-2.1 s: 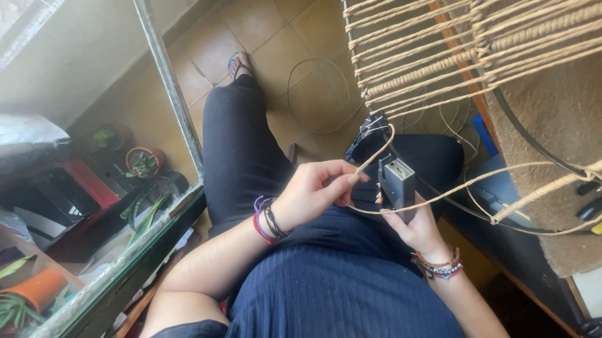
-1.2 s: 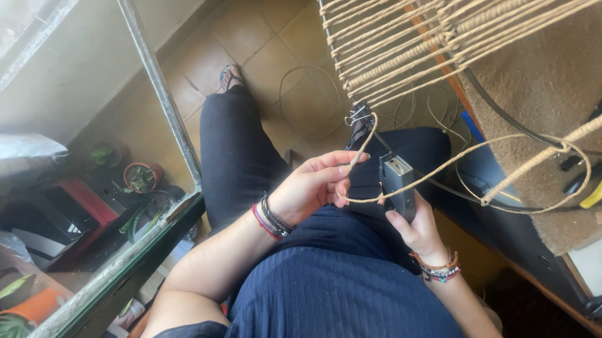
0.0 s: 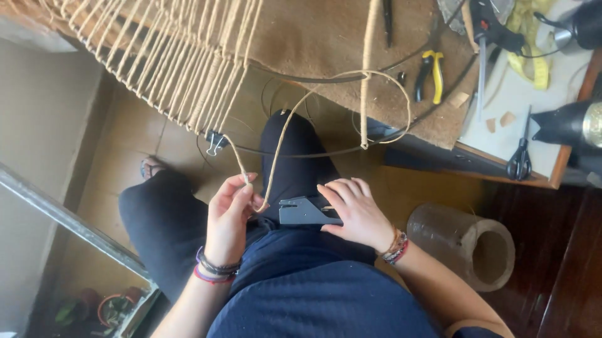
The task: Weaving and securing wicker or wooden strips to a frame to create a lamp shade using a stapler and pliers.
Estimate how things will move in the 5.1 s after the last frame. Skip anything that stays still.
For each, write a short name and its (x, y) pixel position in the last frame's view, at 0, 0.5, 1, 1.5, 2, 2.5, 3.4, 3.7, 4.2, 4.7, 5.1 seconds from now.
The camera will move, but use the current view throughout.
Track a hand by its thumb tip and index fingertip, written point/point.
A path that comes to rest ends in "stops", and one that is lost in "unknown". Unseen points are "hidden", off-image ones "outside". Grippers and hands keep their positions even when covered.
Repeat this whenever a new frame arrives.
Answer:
yellow-handled needle-nose pliers: (431, 68) (444, 55) (442, 172) (297, 198) stops
left hand: (248, 186)/(252, 175) (255, 191)/(253, 177) (256, 188)/(255, 186) (253, 189)/(248, 184) (252, 184)/(249, 184) (248, 184)/(248, 184) (248, 179)/(257, 181) (235, 176)/(248, 179) (252, 188)/(253, 182) stops
right hand: (324, 229)/(319, 189) (433, 69)/(462, 67) (436, 183)/(426, 172) (323, 209)/(311, 186) (321, 210)/(313, 189) (321, 211)/(314, 189) (321, 209)/(314, 190) (321, 211)/(313, 191) stops

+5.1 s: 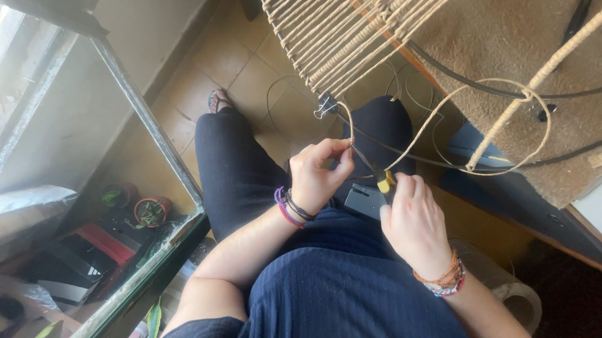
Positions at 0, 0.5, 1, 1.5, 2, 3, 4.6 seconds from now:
yellow-handled needle-nose pliers: (384, 179) (384, 180) (385, 181) (385, 180) (383, 168) (567, 174) (560, 122)
loose tan wicker cord: (352, 141) (352, 141) (354, 141) (349, 138) (342, 148) (339, 132) (338, 148)
left hand: (348, 150)/(349, 145) (350, 150)/(352, 146) (351, 148)/(352, 145) (344, 136)/(352, 143) (340, 152)/(355, 142) (334, 137)/(356, 132) (338, 153)/(342, 140)
right hand: (395, 203)/(396, 178) (396, 204)/(398, 179) (395, 202)/(397, 181) (395, 196)/(397, 175) (395, 184)/(393, 158) (544, 191)/(533, 179) (477, 174)/(476, 148)

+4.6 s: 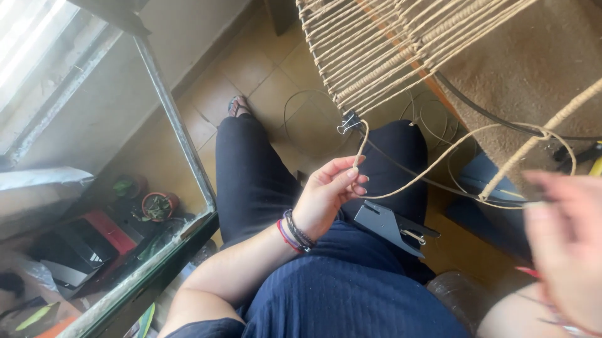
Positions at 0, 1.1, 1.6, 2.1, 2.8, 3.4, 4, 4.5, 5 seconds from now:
thin black tweezers: hidden (377, 174) (375, 171) (376, 172) (383, 174) (381, 175) (387, 174) outside outside
right hand: (494, 208)/(496, 182) (390, 195)/(385, 182) (397, 188)/(387, 181) (397, 187)/(386, 178) (396, 185)/(387, 173) (394, 181)/(381, 170) (401, 187)/(395, 179) outside (601, 121)/outside

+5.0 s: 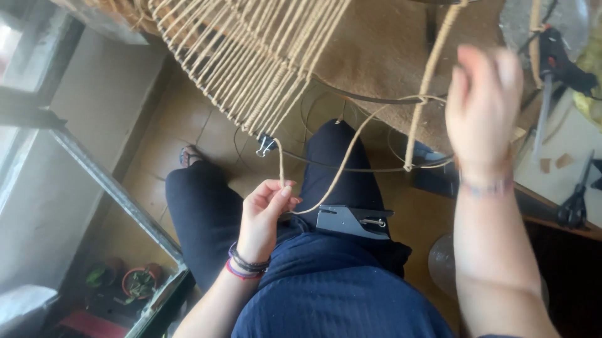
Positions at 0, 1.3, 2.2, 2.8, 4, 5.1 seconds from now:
grey metal plier stapler: (350, 221) (310, 200) (305, 202) (316, 197) (513, 89) (462, 36)
loose tan wicker cord: (283, 186) (268, 203) (259, 204) (265, 201) (301, 154) (328, 124)
left hand: (287, 190)/(290, 185) (267, 208)/(272, 212) (257, 208)/(261, 212) (265, 207)/(271, 204) (303, 164)/(302, 182) (327, 133)/(335, 125)
right hand: (451, 77)/(451, 57) (316, 213)/(302, 200) (302, 205)/(306, 201) (322, 214)/(322, 195) (489, 125)/(537, 85) (480, 122)/(522, 113)

